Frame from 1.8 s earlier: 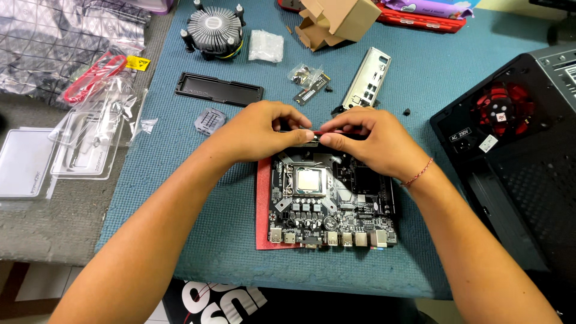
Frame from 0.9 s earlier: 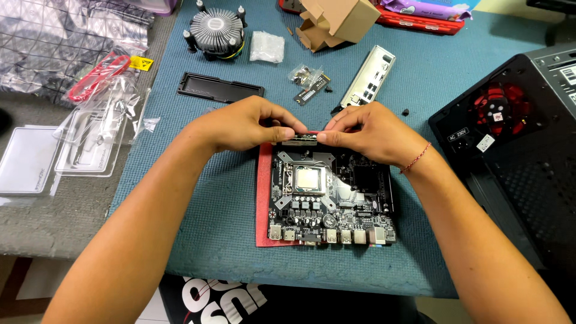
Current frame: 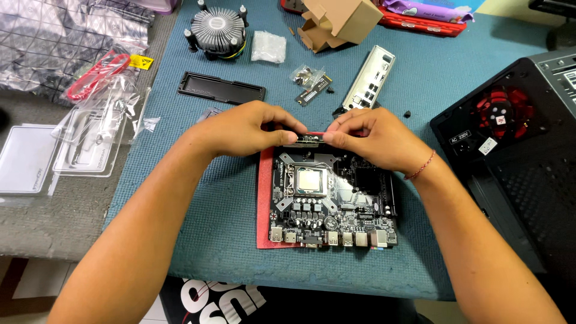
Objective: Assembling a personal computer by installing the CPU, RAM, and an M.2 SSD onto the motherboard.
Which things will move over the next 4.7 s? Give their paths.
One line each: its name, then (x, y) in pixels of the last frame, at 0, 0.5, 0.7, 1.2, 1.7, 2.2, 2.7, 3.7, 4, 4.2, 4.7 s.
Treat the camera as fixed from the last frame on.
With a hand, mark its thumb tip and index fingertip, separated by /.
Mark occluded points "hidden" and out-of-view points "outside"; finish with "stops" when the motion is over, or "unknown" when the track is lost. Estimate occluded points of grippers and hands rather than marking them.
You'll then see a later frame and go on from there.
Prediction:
RAM stick: (318, 144) (320, 143) (322, 143) (322, 144) (324, 145) (324, 145) (323, 144) (323, 145) (321, 144) (319, 143) (307, 139)
left hand: (297, 137)/(306, 133) (303, 136)/(304, 129) (305, 138)/(304, 130) (307, 139)/(306, 131) (307, 141)/(306, 132) (307, 142)/(306, 133) (308, 141)/(307, 140) (305, 137)/(300, 138) (289, 147)/(292, 143) (285, 140)/(287, 143) (249, 134)/(273, 131)
right hand: (326, 139)/(329, 146) (346, 134)/(337, 140) (358, 140)/(347, 138) (359, 144)/(347, 142) (357, 144)/(346, 139) (355, 143)/(344, 130) (357, 145)/(342, 139) (359, 145)/(350, 135) (360, 152)/(357, 146) (361, 150)/(356, 144) (350, 132)/(346, 135)

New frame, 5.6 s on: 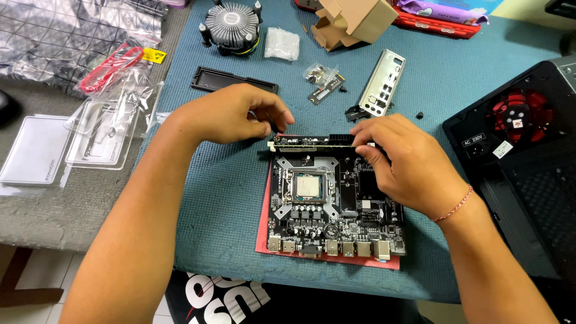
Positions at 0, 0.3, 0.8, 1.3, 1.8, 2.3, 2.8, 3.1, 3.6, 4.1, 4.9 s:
RAM stick: (322, 147) (323, 152) (323, 152) (340, 157) (347, 151) (346, 150) (344, 150) (340, 150) (321, 152) stops
left hand: (267, 129)/(288, 126) (265, 131)/(290, 130) (281, 161)/(307, 141) (348, 173)/(343, 143) (352, 161)/(339, 145) (347, 153)/(338, 136) (345, 155)/(334, 138) (342, 160)/(337, 137) (340, 153)/(338, 123) (306, 111)/(288, 124) (289, 116)/(289, 117)
right hand: (357, 144)/(359, 149) (367, 165)/(360, 145) (400, 168)/(398, 167) (400, 161)/(398, 168) (398, 143)/(389, 148) (390, 140)/(390, 141) (388, 138)/(390, 139) (398, 138)/(387, 135) (348, 212)/(341, 207) (378, 161)/(373, 153) (427, 109)/(424, 109)

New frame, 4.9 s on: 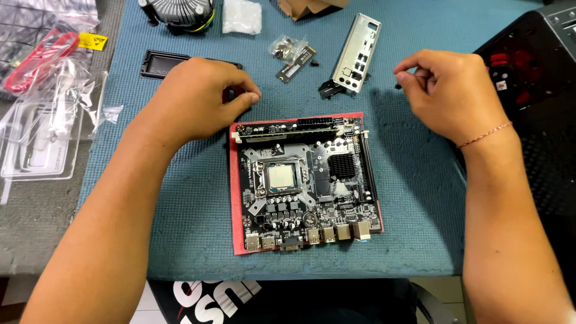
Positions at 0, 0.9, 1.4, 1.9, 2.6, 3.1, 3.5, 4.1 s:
M.2 SSD: (296, 63) (296, 63) (296, 63) (300, 60) (274, 63) (275, 66) (273, 62) (279, 81)
left hand: (253, 97)/(254, 98) (231, 70)/(234, 51) (238, 71)/(240, 57) (234, 68)/(240, 56) (282, 74)/(268, 62) (268, 70)/(255, 75) (268, 78)/(257, 54) (270, 95)/(266, 68)
right hand: (403, 76)/(399, 76) (384, 93)/(383, 82) (340, 72)/(328, 67) (294, 72)/(295, 55) (274, 71)/(282, 55) (268, 74)/(284, 62) (289, 58)/(286, 49) (288, 93)/(279, 74)

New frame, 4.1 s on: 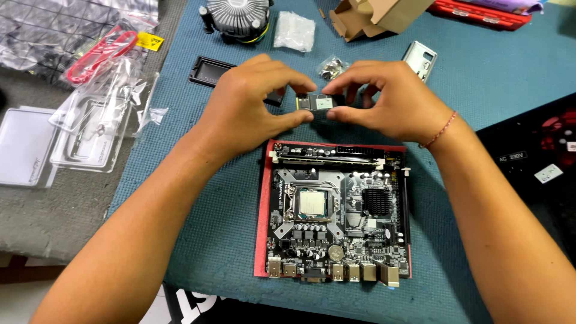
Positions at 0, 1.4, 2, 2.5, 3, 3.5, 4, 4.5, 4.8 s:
right hand: (328, 115)/(323, 95) (325, 124)/(323, 107) stops

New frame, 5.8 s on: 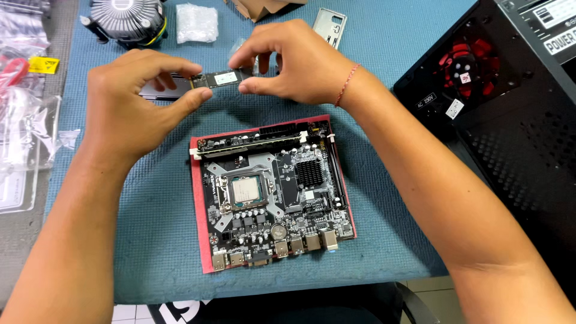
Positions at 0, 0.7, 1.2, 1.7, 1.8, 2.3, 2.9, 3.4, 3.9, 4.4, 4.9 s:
M.2 SSD: (224, 78) (287, 141) (381, 175) (390, 176) (389, 173) (320, 154) (289, 147) (291, 147) (291, 163) (288, 170) (287, 170)
left hand: (209, 90)/(197, 71) (278, 165)/(270, 140) (248, 129)/(245, 113) (245, 123)/(243, 112) (246, 125)/(243, 112) (279, 163)/(283, 122) (271, 146)/(272, 141) (281, 157)/(282, 136) (275, 167)/(264, 154) (279, 193)/(271, 163) (275, 175)/(270, 158)
right hand: (239, 89)/(231, 71) (281, 157)/(268, 118) (391, 194)/(407, 173) (388, 182)/(393, 161) (391, 178)/(397, 155) (326, 157)/(307, 125) (313, 162)/(301, 129) (312, 146)/(311, 139) (317, 175)/(309, 149) (312, 158)/(307, 145) (292, 192)/(290, 157)

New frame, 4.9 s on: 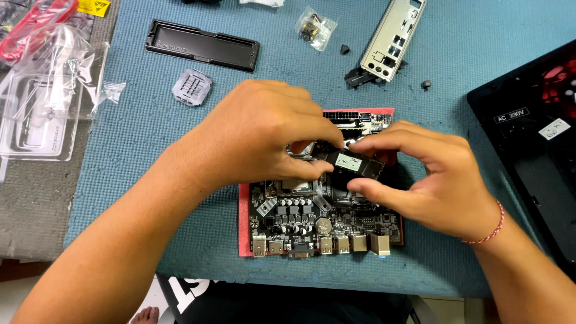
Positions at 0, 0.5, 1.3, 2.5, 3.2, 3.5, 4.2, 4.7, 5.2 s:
M.2 SSD: (349, 163) (353, 154) (364, 161) (347, 172) (343, 171) (343, 171) (347, 176) (343, 184) (343, 178)
left hand: (334, 166)/(335, 147) (336, 162)/(334, 141) (342, 141)/(343, 128) (333, 133)/(333, 127) (331, 160)/(338, 135) (326, 171)/(339, 130) (346, 172)/(343, 184) (331, 178)/(340, 165) (331, 147)/(333, 162)
right hand: (349, 187)/(355, 149) (355, 167)/(361, 140) (369, 156)/(362, 116) (355, 163)/(351, 136) (346, 169)/(344, 135) (345, 173)/(343, 141) (361, 155)/(352, 137) (349, 166)/(351, 141) (339, 175)/(353, 147)

